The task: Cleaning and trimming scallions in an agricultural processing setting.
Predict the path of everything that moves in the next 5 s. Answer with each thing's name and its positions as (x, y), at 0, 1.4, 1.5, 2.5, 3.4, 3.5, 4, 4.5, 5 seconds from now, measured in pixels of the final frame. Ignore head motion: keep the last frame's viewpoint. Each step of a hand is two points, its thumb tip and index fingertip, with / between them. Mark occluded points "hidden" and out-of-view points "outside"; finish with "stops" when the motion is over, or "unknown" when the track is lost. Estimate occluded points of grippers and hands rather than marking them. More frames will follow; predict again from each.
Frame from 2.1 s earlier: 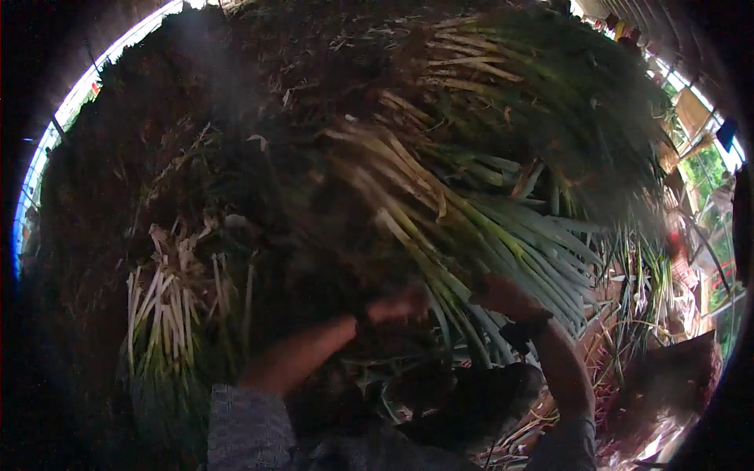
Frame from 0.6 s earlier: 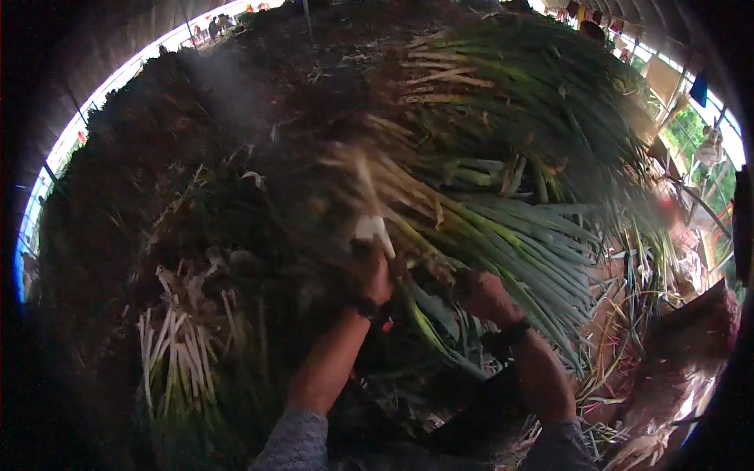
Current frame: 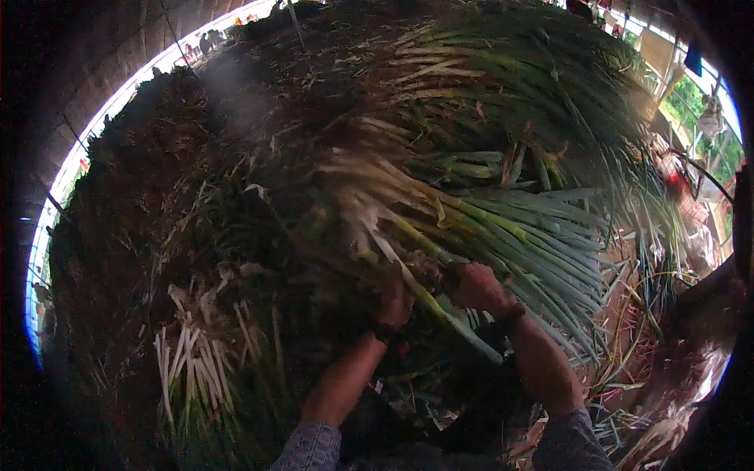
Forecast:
air nozzle gun: (441, 277) (501, 294) (502, 291) (492, 290) (480, 275) (481, 274) (468, 271) (461, 266) (477, 272)
slender scallion: (415, 286) (405, 269) (405, 268) (402, 278) (410, 276) (411, 274) (413, 278) (410, 269) (419, 270)
thick scallion: hidden (439, 255) (439, 255) (425, 253) (442, 246) (443, 247) (436, 244) (421, 255) (423, 259)
left hand: (414, 284)/(404, 260) (405, 229)/(402, 230) (404, 229)/(400, 230) (390, 219)/(394, 220) (388, 210)/(400, 211) (385, 210)/(399, 210) (385, 210)/(396, 209) (388, 217)/(403, 220) (388, 217)/(407, 220)
right hand: (448, 283)/(452, 276) (505, 311)/(505, 301) (506, 308)/(506, 298) (493, 303)/(494, 290) (485, 292)/(489, 279) (483, 290)/(486, 277) (472, 277)/(470, 264) (468, 269)/(468, 258) (479, 285)/(482, 275)

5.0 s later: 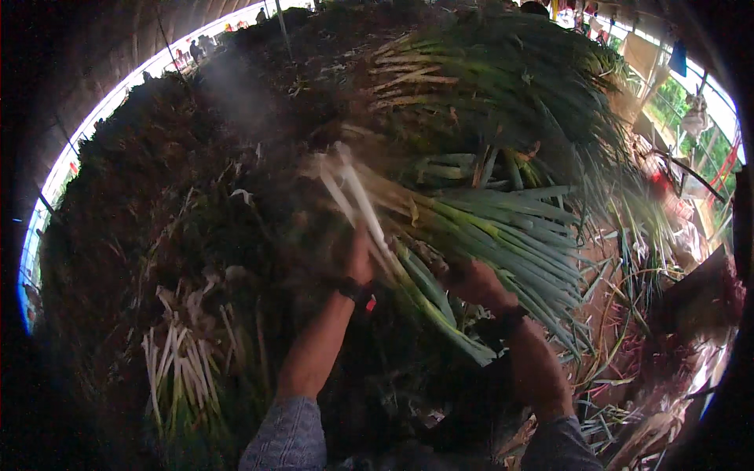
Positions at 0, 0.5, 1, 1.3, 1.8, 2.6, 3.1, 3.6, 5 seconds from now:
air nozzle gun: (445, 268) (469, 293) (457, 274) (455, 278) (479, 293) (480, 287) (475, 286) (488, 279) (447, 299)
slender scallion: (389, 268) (350, 279) (51, 250) hidden hidden hidden hidden hidden hidden
thick scallion: (391, 257) (360, 270) (49, 232) hidden hidden hidden hidden hidden hidden
loose green scallion leaves: hidden hidden hidden hidden (392, 279) (374, 252) (393, 265) (393, 265) hidden
large leafy scallion: hidden hidden hidden hidden hidden (407, 227) (407, 227) (419, 228) (379, 256)
left hand: (357, 217)/(375, 220) (300, 215)/(312, 215) (60, 249)/(71, 253) (111, 350)/(115, 359) (295, 263)/(294, 267) (317, 239)/(322, 231) (385, 230)/(380, 225) (397, 222)/(395, 218) (373, 246)/(368, 229)
right hand: (448, 280)/(450, 272) (471, 308)/(470, 295) (460, 286)/(460, 273) (459, 283)/(458, 272) (471, 303)/(470, 296) (475, 296)/(479, 290) (474, 295)/(473, 291) (482, 291)/(487, 282) (452, 305)/(459, 300)

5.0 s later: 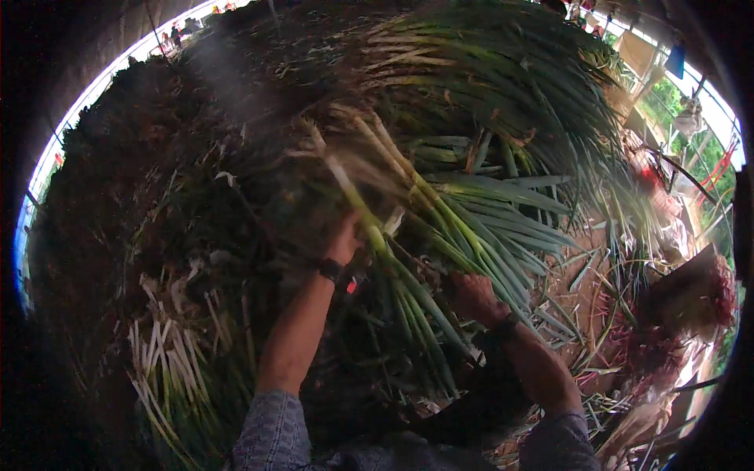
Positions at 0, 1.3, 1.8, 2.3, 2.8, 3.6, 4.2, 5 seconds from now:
air nozzle gun: (444, 284) (445, 277) (451, 281) (449, 262) (437, 264) (443, 247) (441, 244) (432, 243)
large leafy scallion: (377, 238) (385, 247) (397, 251) (401, 229) (383, 239) (403, 249) (409, 255) (390, 261)
left hand: (369, 228)/(364, 210) (366, 220)/(358, 219) (377, 218)/(374, 219) (373, 193)/(376, 192) (355, 201)/(374, 196) (374, 204)/(386, 204) (378, 212)/(387, 213) (352, 206)/(375, 233)
right hand: (449, 290)/(456, 286) (458, 295)/(458, 290) (460, 292)/(456, 286) (458, 278)/(460, 265) (449, 275)/(452, 262) (448, 267)/(452, 251) (440, 256)/(443, 245) (433, 255)/(434, 237)

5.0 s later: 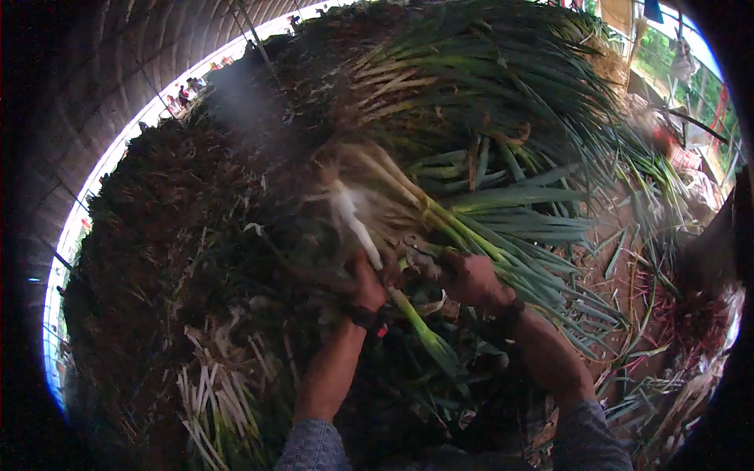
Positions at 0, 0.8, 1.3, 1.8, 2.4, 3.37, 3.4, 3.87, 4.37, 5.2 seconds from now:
air nozzle gun: (437, 263) (429, 262) (430, 266) (426, 269) (428, 262) (442, 277) (443, 278) (445, 282) (440, 288) (439, 291)
large leafy scallion: (392, 288) (387, 284) (395, 282) (396, 289) (405, 290) (410, 301) (409, 302) (393, 311) (385, 326) (383, 330)
left hand: (357, 243)/(382, 264) (355, 248)/(384, 257) (369, 257)/(386, 258) (370, 259)/(380, 256) (384, 254)/(391, 264) (390, 271)/(388, 269) (389, 271)/(389, 270) (359, 274)/(386, 289) (353, 282)/(378, 309) (345, 286)/(374, 306)
right hand: (440, 274)/(439, 256) (435, 274)/(436, 260) (438, 275)/(437, 259) (439, 271)/(439, 262) (436, 273)/(433, 257) (454, 286)/(450, 271) (455, 287)/(450, 271) (457, 288)/(454, 277) (450, 292)/(447, 275) (450, 300)/(444, 280)

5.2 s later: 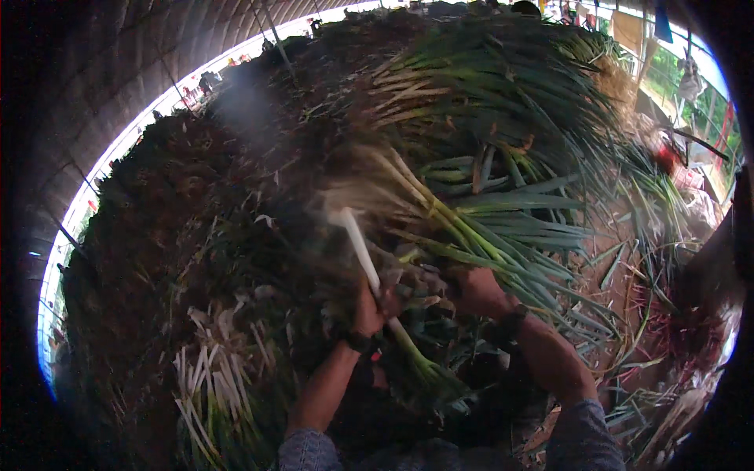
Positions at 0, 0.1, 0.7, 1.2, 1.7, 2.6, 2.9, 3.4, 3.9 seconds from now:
air nozzle gun: (441, 280) (450, 273) (494, 278) (514, 279) (511, 293) (484, 288) (491, 287) (485, 282) (485, 285)
large leafy scallion: (386, 312) (358, 295) (109, 221) hidden hidden hidden hidden hidden hidden
thin scallion: hidden hidden (443, 249) (443, 249) (452, 256) (431, 275) (437, 266) (438, 275) (441, 271)
left hand: (355, 268)/(379, 290) (313, 256)/(340, 266) (129, 248)/(138, 257) (358, 274)/(359, 282) (435, 245)/(432, 250) (412, 253)/(408, 241) (418, 248)/(419, 248) (417, 263)/(411, 260) (420, 251)/(416, 258)
right hand: (450, 289)/(446, 270) (455, 286)/(455, 272) (494, 286)/(494, 281) (506, 295)/(504, 291) (512, 305)/(518, 300) (492, 295)/(493, 286) (497, 297)/(501, 292) (490, 297)/(491, 288) (491, 299)/(493, 289)

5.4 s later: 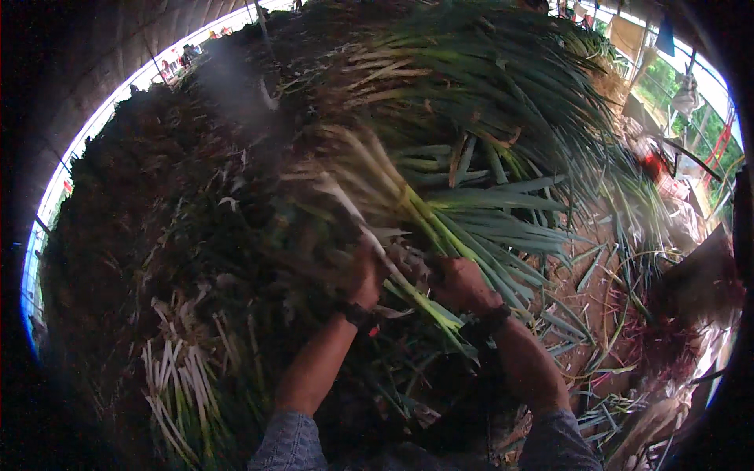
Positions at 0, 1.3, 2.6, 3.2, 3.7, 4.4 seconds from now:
air nozzle gun: (424, 271) (487, 271) (485, 277) (451, 289) (458, 288) (461, 285)
thin scallion: (394, 272) (411, 261) (430, 259) (395, 283) (402, 283) (402, 279)
long leafy scallion: hidden (427, 214) (433, 234) (388, 237) (397, 246) (393, 248)
left hand: (362, 241)/(382, 236) (409, 220)/(411, 224) (422, 232)/(422, 229) (367, 255)/(363, 238) (365, 242)/(366, 245) (359, 226)/(370, 223)
right hand: (433, 277)/(433, 263) (478, 286)/(484, 280) (481, 290)/(487, 284) (453, 301)/(458, 293) (461, 301)/(463, 292) (467, 298)/(474, 290)

